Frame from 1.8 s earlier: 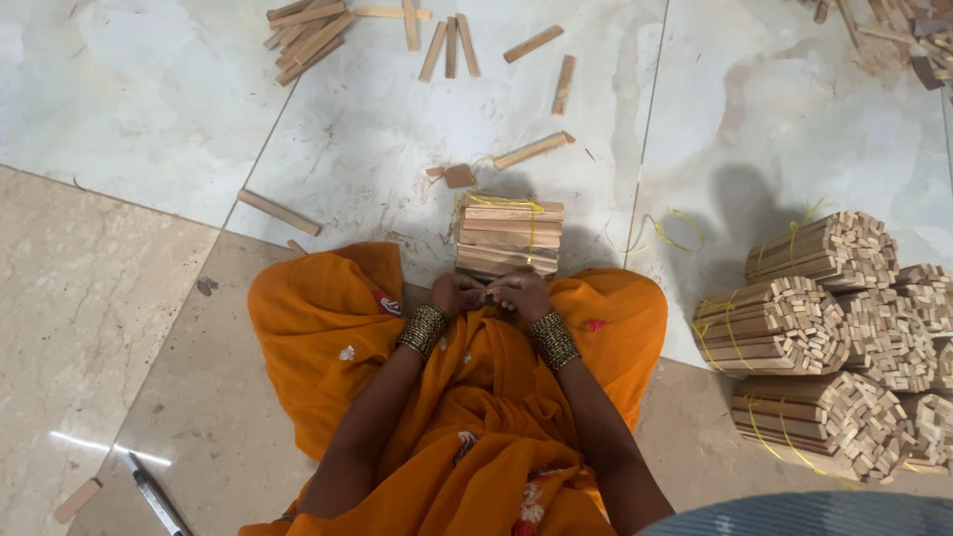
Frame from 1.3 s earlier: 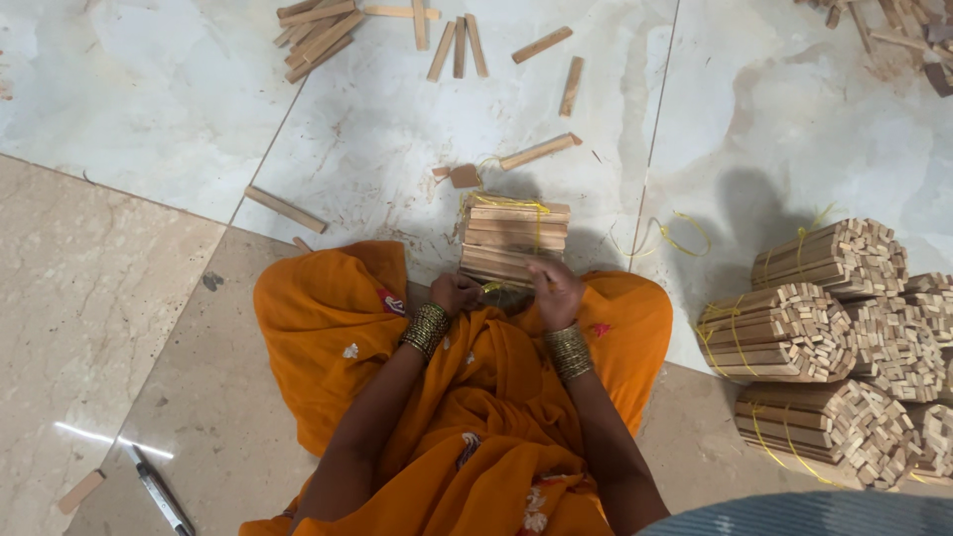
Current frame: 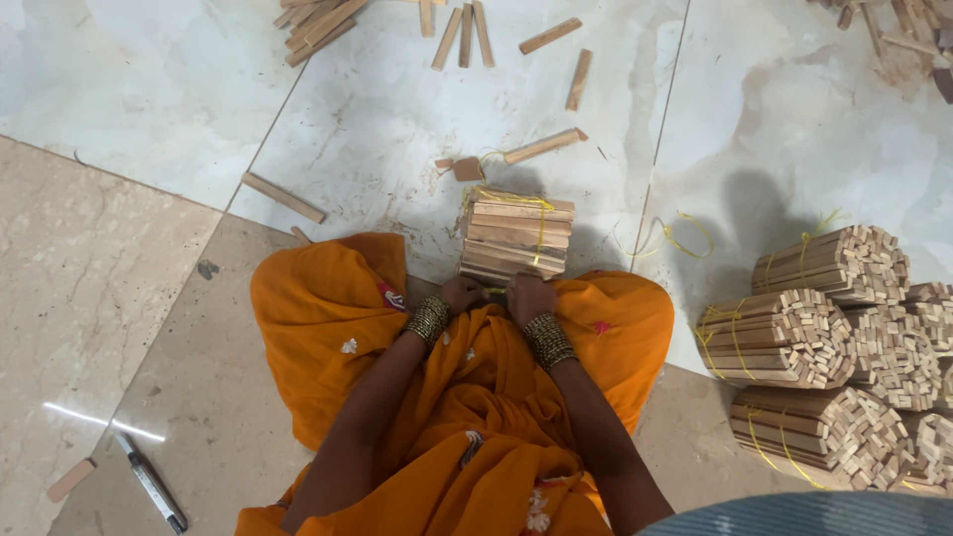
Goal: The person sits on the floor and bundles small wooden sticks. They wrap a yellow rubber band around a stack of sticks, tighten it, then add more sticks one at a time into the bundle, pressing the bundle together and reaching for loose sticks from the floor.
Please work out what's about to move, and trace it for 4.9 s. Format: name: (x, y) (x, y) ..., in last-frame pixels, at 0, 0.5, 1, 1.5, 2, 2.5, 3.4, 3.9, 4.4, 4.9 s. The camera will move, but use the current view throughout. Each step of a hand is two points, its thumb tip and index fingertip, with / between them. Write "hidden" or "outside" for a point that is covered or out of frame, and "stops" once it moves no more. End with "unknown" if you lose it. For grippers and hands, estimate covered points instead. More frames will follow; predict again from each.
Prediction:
left hand: (506, 290)/(504, 289) (493, 275)/(487, 273) (509, 294)/(494, 284) (507, 293)/(497, 289) (505, 290)/(494, 284) (501, 290)/(487, 285) (503, 282)/(499, 277) (500, 287)/(497, 284) (503, 285)/(494, 276) (500, 279)/(493, 275)
right hand: (502, 285)/(510, 286) (482, 289)/(482, 287) (481, 282)/(480, 281) (480, 285)/(482, 281) (478, 282)/(479, 276) (478, 281)/(476, 276) (487, 274)/(491, 279) (486, 277)/(490, 283) (489, 274)/(492, 280) (487, 269)/(491, 276)

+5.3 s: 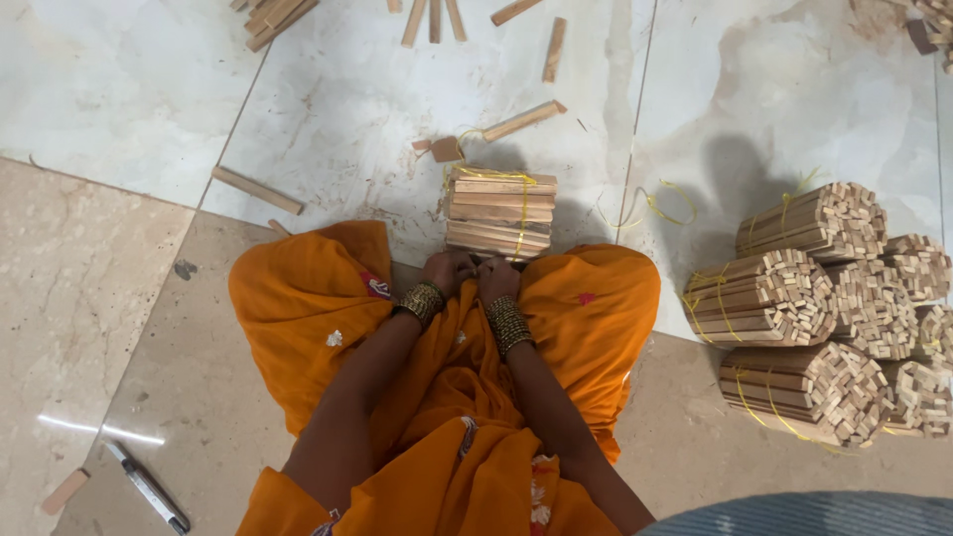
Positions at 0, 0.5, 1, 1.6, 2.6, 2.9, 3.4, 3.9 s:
left hand: (486, 265)/(483, 259) (482, 259)/(480, 255) (477, 259)/(468, 255) (475, 263)/(460, 267) (493, 265)/(479, 265) (492, 246)/(482, 271) (492, 255)/(489, 253) (461, 259)/(467, 254)
right hand: (473, 251)/(478, 258) (469, 252)/(472, 257) (463, 262)/(471, 260) (461, 265)/(469, 268) (459, 262)/(471, 266) (462, 258)/(469, 256) (464, 261)/(473, 260) (458, 277)/(473, 284)

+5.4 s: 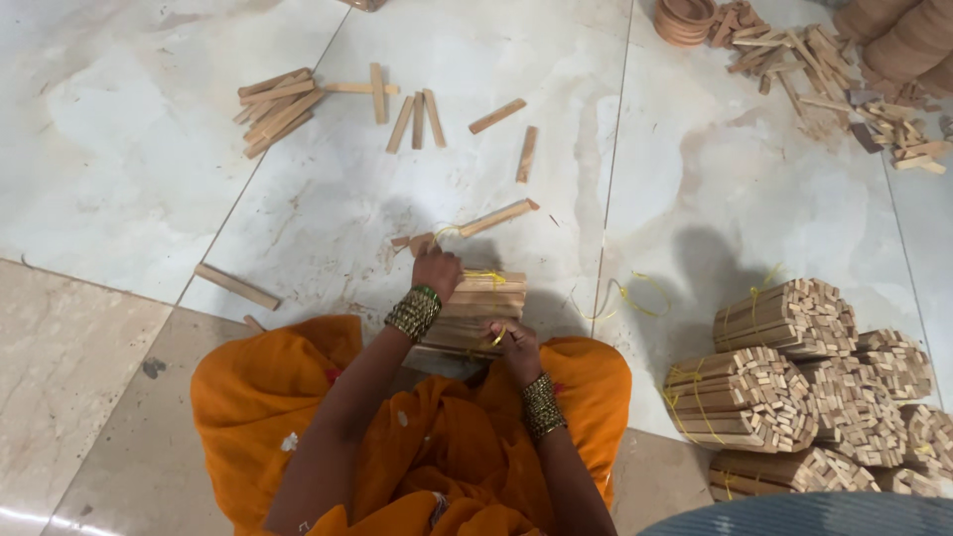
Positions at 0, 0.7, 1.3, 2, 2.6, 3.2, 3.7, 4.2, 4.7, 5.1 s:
yellow tying string: (496, 339) (479, 310) (477, 303) (493, 280) (445, 276) (422, 268) (435, 271) (456, 262) (451, 276) (451, 284)
left hand: (470, 274)/(460, 267) (452, 239)/(438, 229) (522, 232)/(517, 238) (461, 257)/(468, 253) (423, 257)/(434, 253) (402, 274)/(400, 256) (426, 263)/(433, 260) (454, 248)/(455, 247) (438, 272)/(446, 265) (427, 277)/(441, 276)
right hand: (492, 319)/(480, 320) (489, 292)/(482, 299) (486, 290)/(479, 290) (488, 280)/(469, 289) (425, 246)/(415, 256) (411, 261)/(401, 268) (415, 244)/(403, 248) (447, 244)/(439, 234) (439, 249)/(435, 246) (440, 260)/(444, 257)

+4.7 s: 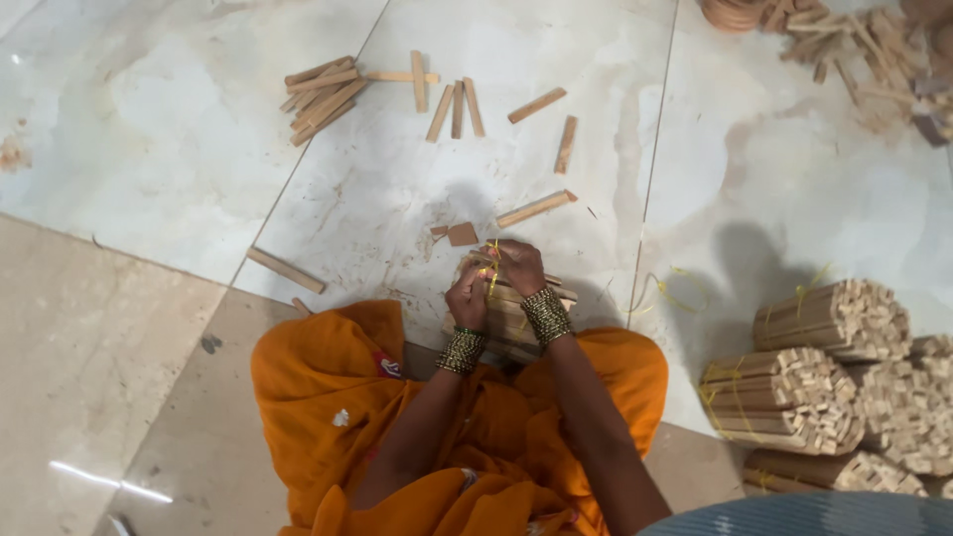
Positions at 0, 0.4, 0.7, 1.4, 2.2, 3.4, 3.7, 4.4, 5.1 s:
yellow tying string: (494, 266) (494, 274) (486, 281) (490, 293) (498, 284) (503, 305) (496, 293) stops
left hand: (482, 262)/(490, 256) (472, 267)/(486, 267) (477, 274)/(489, 271) (491, 304)/(498, 291) (512, 309)/(513, 304) (501, 268)/(504, 268) (478, 261)/(491, 266) (496, 263)/(507, 274) (503, 261)/(506, 268)
right hand: (483, 240)/(479, 237) (483, 251)/(487, 248) (477, 254)/(480, 252) (461, 271)/(462, 268) (473, 269)/(472, 267) (479, 257)/(478, 258) (509, 294)/(507, 288) (495, 294)/(503, 285) (492, 299)/(502, 287)

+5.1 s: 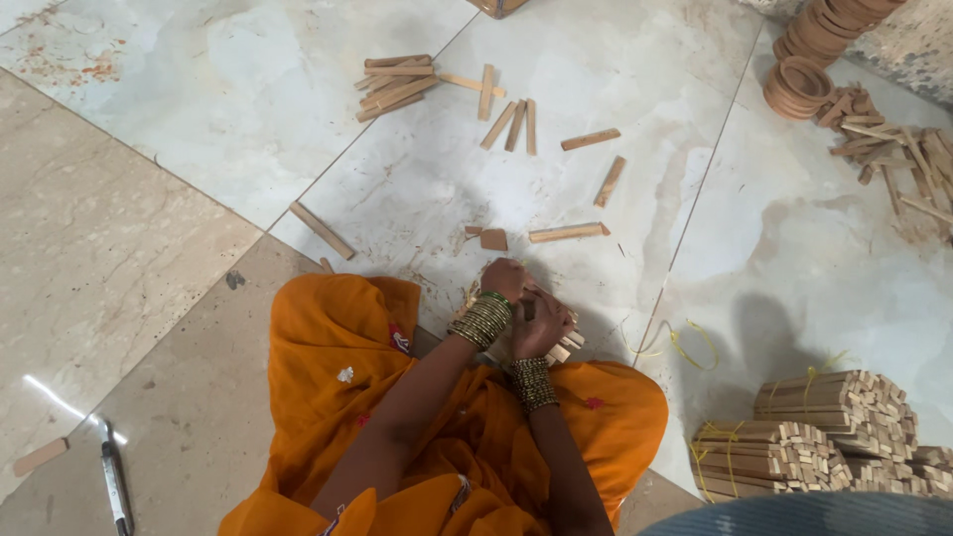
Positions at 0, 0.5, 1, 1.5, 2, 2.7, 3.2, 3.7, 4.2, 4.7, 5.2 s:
bundle of wooden sticks: (520, 320) (519, 323) (518, 328) (516, 329) (515, 327) (510, 319) (510, 321) (512, 313) (502, 317) stops
yellow tying string: (524, 296) (517, 286) (514, 291) (516, 293) (512, 292) (509, 293) (503, 294) (510, 302) (488, 307) (478, 313) (476, 324)
left hand: (534, 266)/(534, 275) (519, 255)/(532, 268) (517, 253)/(529, 263) (528, 261)/(537, 274) (520, 252)/(527, 263) (502, 299)/(505, 305) (504, 319)/(507, 311) (512, 304)/(506, 305) (481, 329)/(484, 328) (471, 319)/(469, 325) (482, 319)/(481, 313)
right hand: (514, 300)/(525, 292) (513, 298)/(519, 294) (505, 300)/(516, 294) (507, 300)/(517, 297) (517, 297)/(521, 302) (512, 262)/(523, 275) (508, 258)/(503, 267) (512, 240)/(512, 257) (493, 282)/(494, 275) (480, 299)/(479, 286) (484, 321)/(488, 315)

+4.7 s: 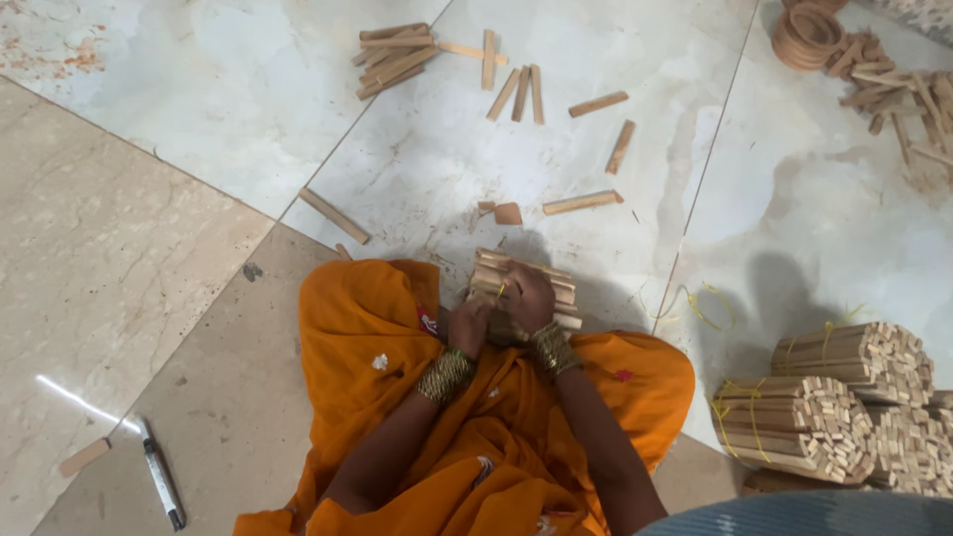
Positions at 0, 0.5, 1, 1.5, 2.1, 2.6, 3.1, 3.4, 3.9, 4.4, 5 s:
left hand: (495, 297)/(493, 303) (507, 296)/(505, 291) (504, 298)/(504, 299) (505, 298)/(504, 295) (500, 302)/(502, 294) (488, 300)/(499, 297) (484, 301)/(491, 322) (493, 307)/(495, 325) (507, 324)/(508, 320) (506, 361)/(502, 349) (491, 363)/(505, 362)
right hand: (504, 277)/(502, 263) (510, 299)/(513, 292) (603, 272)/(593, 261) (540, 292)/(540, 274) (502, 309)/(499, 292) (507, 299)/(504, 295) (508, 280)/(509, 269) (507, 275)/(508, 267) (507, 276)/(506, 272) (506, 295)/(507, 302) (490, 308)/(489, 315)

